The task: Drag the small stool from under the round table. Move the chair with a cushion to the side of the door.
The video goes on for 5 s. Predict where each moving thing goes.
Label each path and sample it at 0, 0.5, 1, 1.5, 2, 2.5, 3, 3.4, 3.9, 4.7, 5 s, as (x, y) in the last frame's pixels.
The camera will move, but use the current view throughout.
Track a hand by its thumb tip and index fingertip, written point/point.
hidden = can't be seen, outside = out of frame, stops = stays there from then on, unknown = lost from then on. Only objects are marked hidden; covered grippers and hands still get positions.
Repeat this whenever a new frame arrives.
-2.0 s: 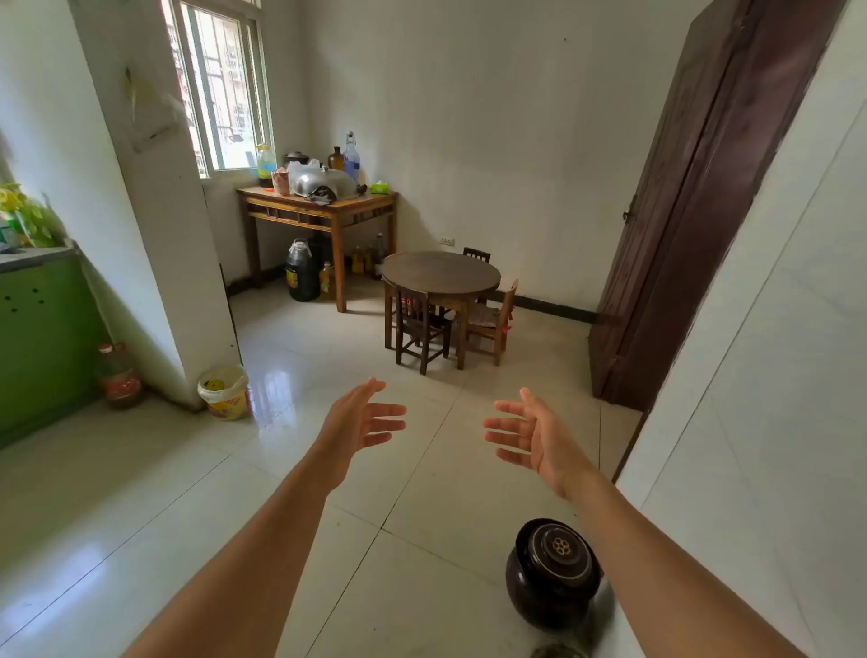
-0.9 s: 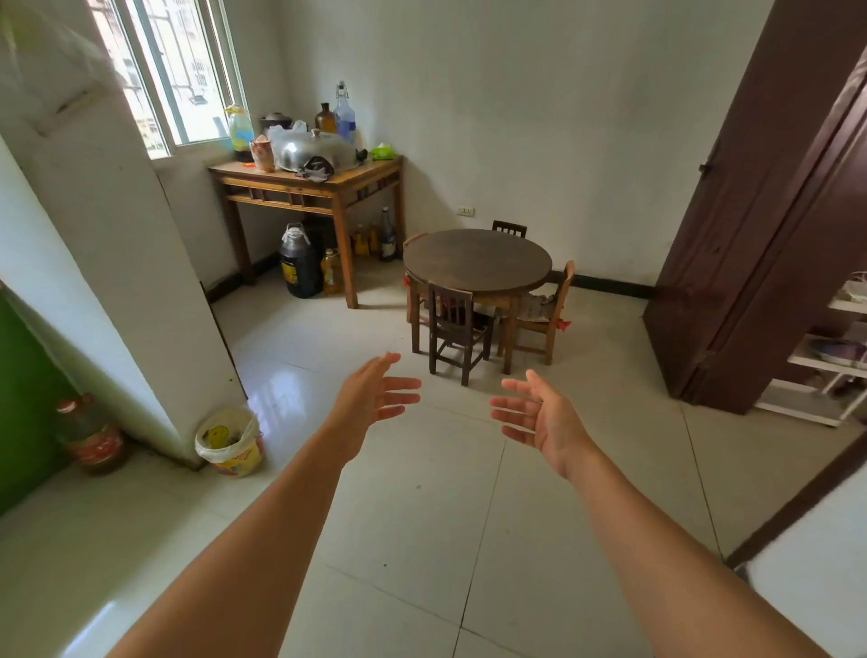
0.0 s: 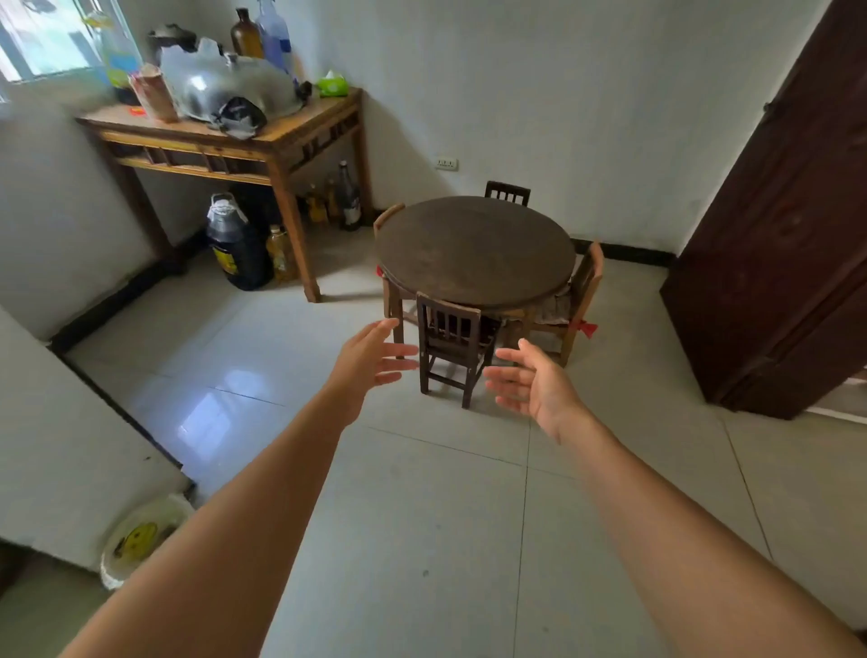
small dark wooden chair: (454, 347) (454, 347) (454, 347) (450, 359) (446, 363) (422, 411) (409, 467) stops
left hand: (392, 318)/(400, 323) (414, 245)/(418, 253) (421, 272)/(429, 262) (437, 309)/(449, 299) (431, 311)/(440, 306) (398, 368)/(410, 364) (377, 453)/(386, 449) (374, 474)/(385, 469) (431, 385)/(429, 374) (607, 253)/(591, 245) (657, 227)/(640, 220)
right hand: (518, 342)/(493, 356) (486, 257)/(473, 266) (453, 274)/(457, 270) (454, 314)/(452, 307) (450, 320)/(447, 310) (422, 381)/(417, 369) (409, 459)/(402, 450) (406, 483)/(399, 474) (478, 398)/(476, 393) (721, 245)/(698, 250) (749, 215)/(729, 221)

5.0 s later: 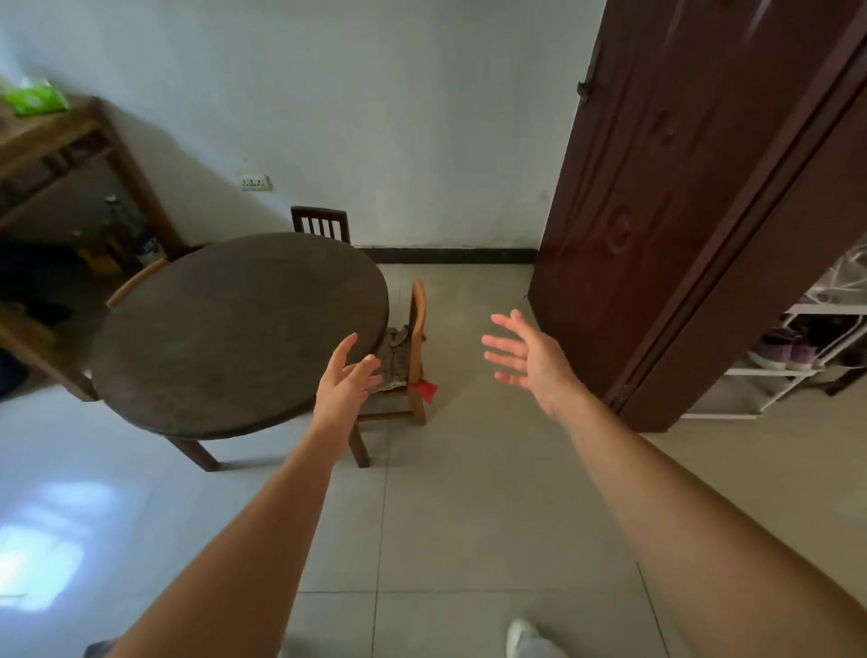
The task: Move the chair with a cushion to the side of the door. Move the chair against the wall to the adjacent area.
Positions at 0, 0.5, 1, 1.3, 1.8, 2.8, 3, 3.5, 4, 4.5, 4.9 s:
light wooden chair with beige cushion: (402, 360) (402, 360) (402, 360) (398, 356) (394, 355) (535, 329) (542, 325) (549, 318) (543, 271) (543, 271) hidden
left hand: (373, 352)/(357, 332) (429, 274)/(429, 274) (432, 258)/(419, 257) (430, 315)/(410, 302) (429, 331)/(419, 315) (588, 315)/(575, 303) (599, 318)/(582, 309) (596, 306)/(580, 305) (471, 228)/(456, 229) (401, 162)/(385, 165) (354, 144)/(337, 148)
right hand: (510, 310)/(487, 320) (518, 232)/(503, 242) (464, 233)/(457, 236) (428, 284)/(429, 274) (419, 309)/(427, 278) (566, 293)/(573, 270) (561, 281)/(567, 267) (557, 271)/(561, 265) (505, 228)/(504, 229) (436, 164)/(432, 165) (377, 134)/(372, 137)

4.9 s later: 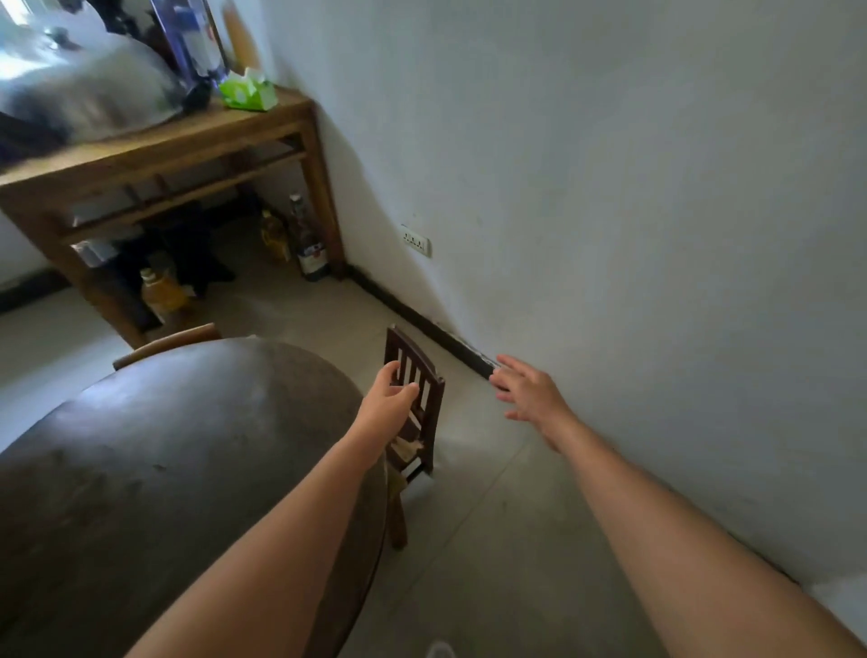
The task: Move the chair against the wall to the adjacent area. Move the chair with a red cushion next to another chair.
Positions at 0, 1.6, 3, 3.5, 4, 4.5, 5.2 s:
small dark wooden chair with large paint chips: (415, 414) (382, 438) (455, 392) (455, 392) (455, 392) hidden hidden
left hand: (416, 382)/(396, 358) (436, 356)/(418, 353) (493, 289)/(473, 290) (347, 234)/(315, 234) (211, 223)/(179, 228) (127, 240)/(100, 254) (95, 311)/(72, 334)
right hand: (496, 367)/(496, 353) (410, 344)/(402, 311) (473, 272)/(467, 258) (391, 196)/(382, 197) (257, 175)/(249, 180) (142, 186)/(134, 194) (50, 273)/(38, 284)

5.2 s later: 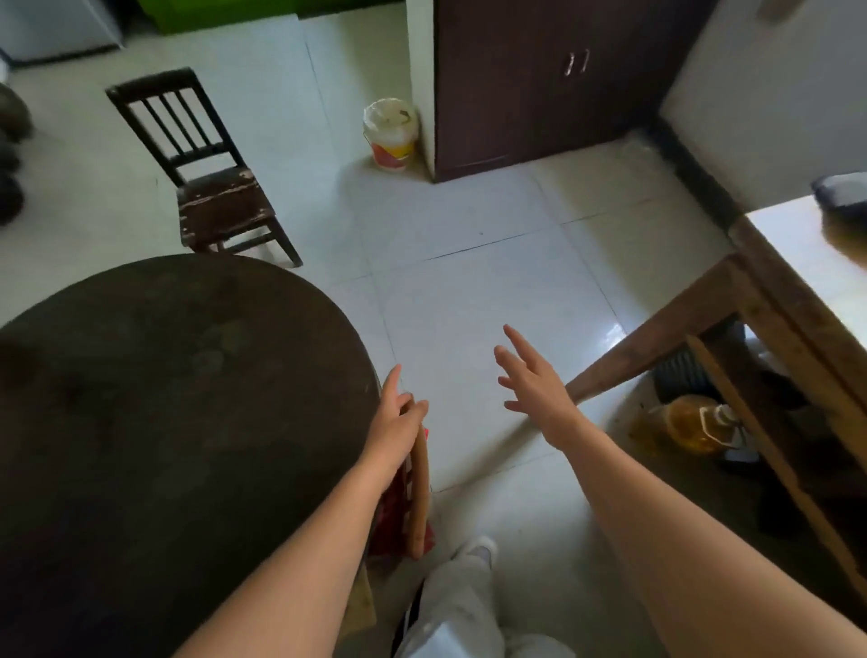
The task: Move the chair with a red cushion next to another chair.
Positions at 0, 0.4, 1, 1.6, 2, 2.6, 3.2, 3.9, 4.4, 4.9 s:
light wooden chair with red cushion: (406, 495) (406, 495) (403, 482) (481, 422) (506, 342) (386, 171) (326, 84) (308, 83) (296, 98) (282, 62)
left hand: (426, 397)/(400, 365) (426, 416)/(397, 390) (425, 493)/(409, 474) (523, 402)/(519, 395) (542, 305)/(534, 298) (430, 129)/(426, 129) (340, 40)/(332, 51) (299, 52)/(296, 67) (275, 55)/(273, 73) (248, 34)/(248, 47)
right hand: (497, 343)/(504, 323) (447, 362)/(452, 334) (414, 449)/(412, 399) (491, 360)/(481, 305) (507, 261)/(499, 206) (387, 120)/(366, 80) (304, 59)/(271, 50) (281, 62)/(259, 68) (257, 65)/(235, 65) (221, 26)/(208, 30)

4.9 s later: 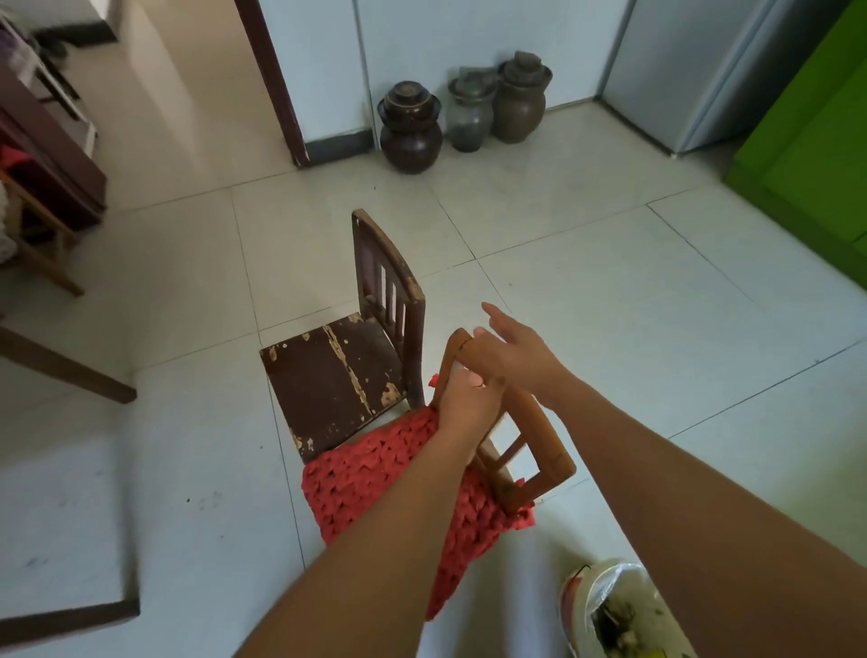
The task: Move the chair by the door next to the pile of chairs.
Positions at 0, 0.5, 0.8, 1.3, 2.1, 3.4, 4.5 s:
light wooden chair with beige cushion: (27, 237) (27, 237) (27, 237) (27, 237) (27, 237) outside outside
left hand: (503, 375)/(494, 375) outside outside outside outside outside outside
right hand: (473, 328)/(481, 301) (76, 226)/(146, 229) outside outside outside outside outside

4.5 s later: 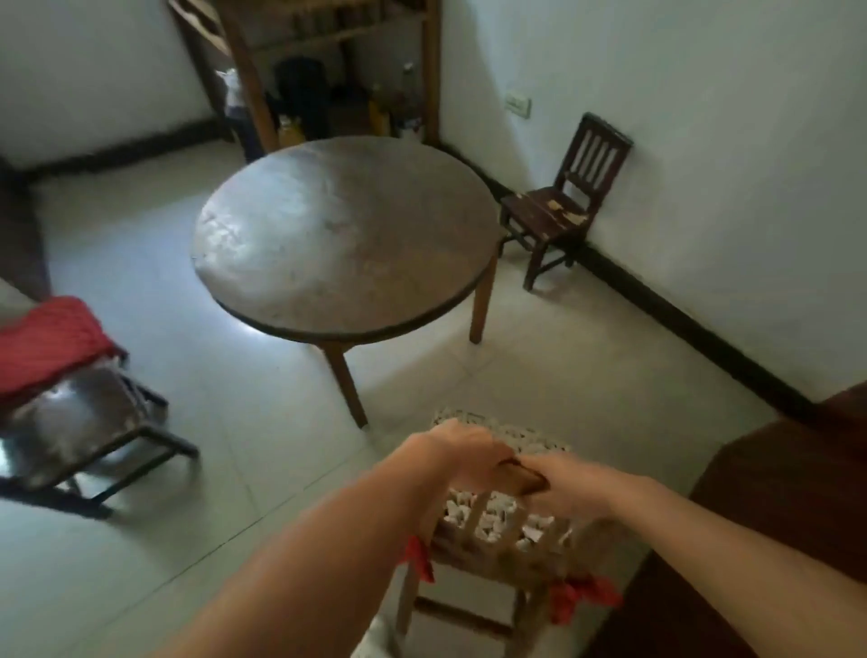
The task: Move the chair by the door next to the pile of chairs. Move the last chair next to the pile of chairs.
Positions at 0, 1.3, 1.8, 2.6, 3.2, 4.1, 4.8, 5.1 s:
light wooden chair with beige cushion: (499, 529) (43, 513) (8, 544) outside hidden hidden hidden hidden
left hand: (505, 472)/(504, 464) outside outside outside (252, 102)/(284, 112) (575, 36)/(576, 57) (607, 61)/(600, 77) (610, 90)/(598, 101)
right hand: (522, 503)/(508, 497) outside unknown

